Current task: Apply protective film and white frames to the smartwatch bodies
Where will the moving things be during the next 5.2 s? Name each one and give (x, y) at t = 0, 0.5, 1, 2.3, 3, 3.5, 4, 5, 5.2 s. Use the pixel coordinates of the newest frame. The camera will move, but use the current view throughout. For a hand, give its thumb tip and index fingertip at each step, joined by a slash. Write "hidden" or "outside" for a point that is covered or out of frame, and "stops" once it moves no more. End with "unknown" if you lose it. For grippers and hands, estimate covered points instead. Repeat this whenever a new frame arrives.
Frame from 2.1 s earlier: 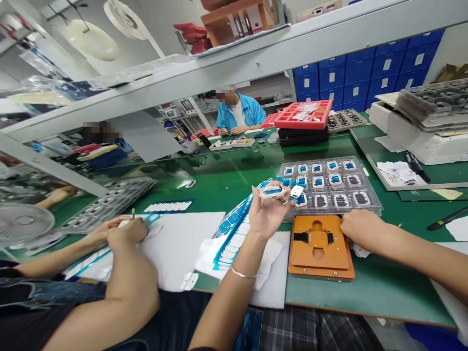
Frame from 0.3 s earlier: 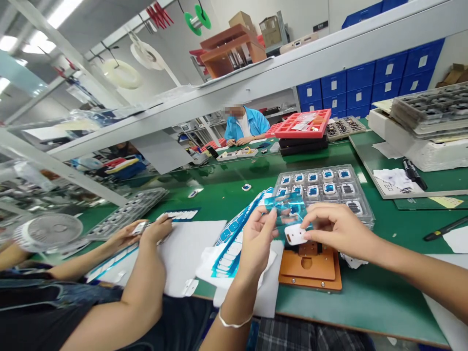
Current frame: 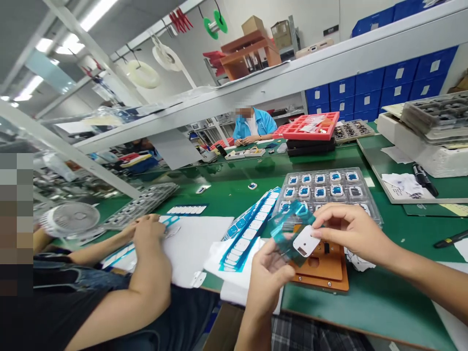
blue translucent backing strip: (287, 226) (273, 250) (262, 273) (250, 278) (243, 312) (248, 333) (248, 333) hidden hidden
white-backed adhesive film piece: (306, 242) (302, 255) (306, 269) (311, 246) (315, 245) (316, 249) (314, 242) (317, 249) (317, 249)
left hand: (292, 266)/(293, 233) (312, 271)/(309, 271) (316, 283)/(319, 280) (314, 280)/(312, 275) outside unknown
right hand: (312, 231)/(314, 233) (315, 261)/(300, 258) (311, 291)/(296, 273) (313, 241)/(306, 231) (311, 238)/(303, 238) (310, 241)/(305, 244) (311, 238)/(309, 235) (327, 201)/(327, 204) (326, 206)/(322, 200)

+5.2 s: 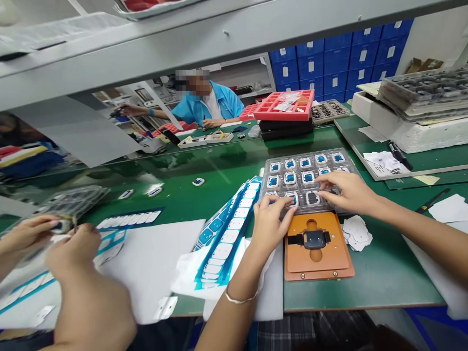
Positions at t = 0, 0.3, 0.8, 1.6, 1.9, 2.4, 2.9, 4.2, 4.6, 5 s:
smartwatch case frame: (291, 199) (296, 203) (305, 224) (314, 238) (314, 238) (314, 239) (314, 238) (306, 240) (306, 243) (308, 244)
blue protective watch film: (291, 199) (298, 203) (306, 224) (314, 238) (314, 238) (314, 239) (314, 238) (306, 240) (307, 243) (309, 244)
left hand: (294, 207)/(294, 201) (296, 212)/(289, 204) (303, 235)/(295, 218) (292, 210)/(296, 215) (293, 211)/(297, 216) (293, 211)/(296, 216) (280, 204)/(286, 210) (302, 280)/(303, 228) (305, 288)/(303, 229) (307, 289)/(304, 229)
right hand: (320, 192)/(315, 186) (317, 210)/(313, 207) (306, 234)/(300, 223) (313, 244)/(312, 238) (314, 244)/(312, 236) (314, 246)/(312, 236) (312, 256)/(311, 232) (308, 262)/(301, 245) (311, 263)/(301, 247) (312, 267)/(300, 245)

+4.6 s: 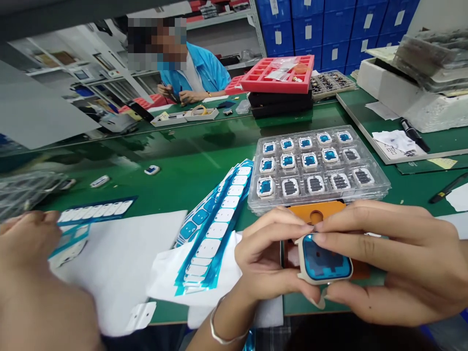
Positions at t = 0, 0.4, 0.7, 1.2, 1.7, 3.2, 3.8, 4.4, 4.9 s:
smartwatch case frame: (325, 258) (326, 259) (330, 252) (334, 248) (334, 248) (337, 253) (335, 243) stops
blue protective watch film: (325, 258) (327, 259) (331, 253) (334, 250) (334, 249) (338, 254) (336, 244) stops
left hand: (323, 325)/(316, 232) (325, 322)/(316, 233) (331, 307)/(322, 231) (333, 291)/(325, 225) (337, 294)/(328, 230) (333, 303)/(330, 227) (336, 286)/(330, 226) (338, 279)/(329, 240) (340, 284)/(331, 240)
right hand: (331, 286)/(315, 263) (332, 290)/(313, 259) (330, 255)/(324, 231) (327, 237)/(334, 232) (322, 246)/(336, 238) (319, 244)/(337, 238) (321, 244)/(334, 232) (322, 251)/(337, 240) (325, 254)/(335, 240)

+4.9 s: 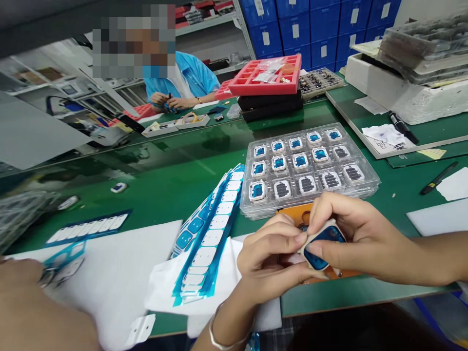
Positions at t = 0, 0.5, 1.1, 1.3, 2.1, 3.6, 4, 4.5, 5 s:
smartwatch case frame: (323, 246) (313, 243) (306, 249) (306, 249) (320, 247) (322, 246) (317, 241) (309, 243) (309, 231)
blue protective watch film: (324, 247) (313, 243) (306, 248) (306, 248) (320, 248) (323, 247) (318, 241) (309, 242) (309, 231)
left hand: (328, 284)/(314, 243) (321, 292)/(301, 232) (303, 320)/(295, 234) (298, 318)/(294, 233) (324, 289)/(312, 232) (326, 288)/(316, 229) (317, 285)/(305, 221) (297, 287)/(296, 222) (312, 263)/(293, 215)
right hand: (309, 257)/(319, 242) (309, 237)/(305, 230) (309, 239)/(303, 236) (308, 241)/(302, 235) (302, 245)/(320, 240) (308, 243)/(326, 240) (315, 228)/(320, 230) (315, 228)/(310, 232) (312, 227)/(299, 221)

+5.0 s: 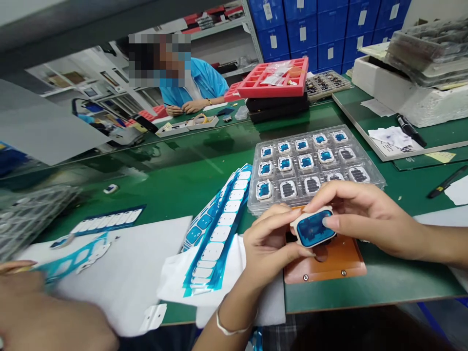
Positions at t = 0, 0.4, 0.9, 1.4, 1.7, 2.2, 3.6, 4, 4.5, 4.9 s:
smartwatch case frame: (314, 228) (312, 227) (317, 229) (320, 231) (318, 232) (317, 233) (317, 233) (315, 241) (317, 251) (311, 243)
blue protective watch film: (315, 228) (312, 226) (317, 229) (320, 231) (318, 232) (317, 233) (317, 233) (316, 240) (318, 249) (312, 242)
left hand: (317, 259)/(300, 212) (313, 253)/(295, 209) (318, 267)/(306, 215) (262, 224)/(285, 204) (263, 218)/(290, 207) (262, 220)/(291, 211) (265, 218)/(292, 212) (309, 281)/(304, 222) (308, 298)/(305, 229) (307, 288)/(302, 231)
right hand: (317, 224)/(305, 219) (328, 239)/(310, 220) (322, 241)/(311, 215) (325, 241)/(314, 220) (322, 242)/(316, 225) (322, 243)/(318, 228) (322, 244)/(321, 228) (319, 265)/(332, 238) (319, 275)/(326, 250) (314, 270)/(320, 249)

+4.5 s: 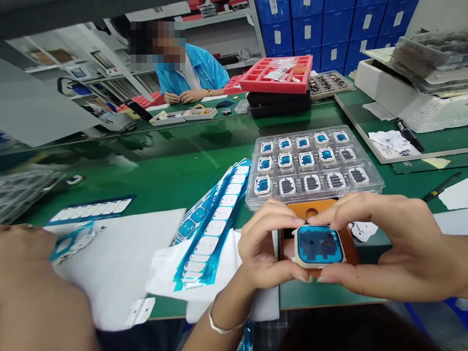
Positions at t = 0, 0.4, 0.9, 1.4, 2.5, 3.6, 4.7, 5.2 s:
smartwatch case frame: (319, 247) (313, 239) (307, 232) (299, 228) (287, 217) (294, 236) (292, 239) (298, 242)
blue protective watch film: (320, 245) (314, 238) (309, 233) (307, 233) (317, 194) hidden hidden hidden
left hand: (308, 293)/(306, 225) (308, 283)/(303, 227) (295, 261)/(306, 249) (288, 255)/(296, 244) (264, 212)/(285, 205) (264, 247)/(296, 210) (258, 248)/(293, 212) (283, 263)/(302, 218)
right hand: (320, 271)/(329, 246) (315, 266)/(323, 245) (306, 262)/(308, 252) (315, 241)/(316, 250) (334, 191)/(325, 202) (321, 238)/(314, 251) (319, 241)/(315, 256) (317, 247)/(316, 258)

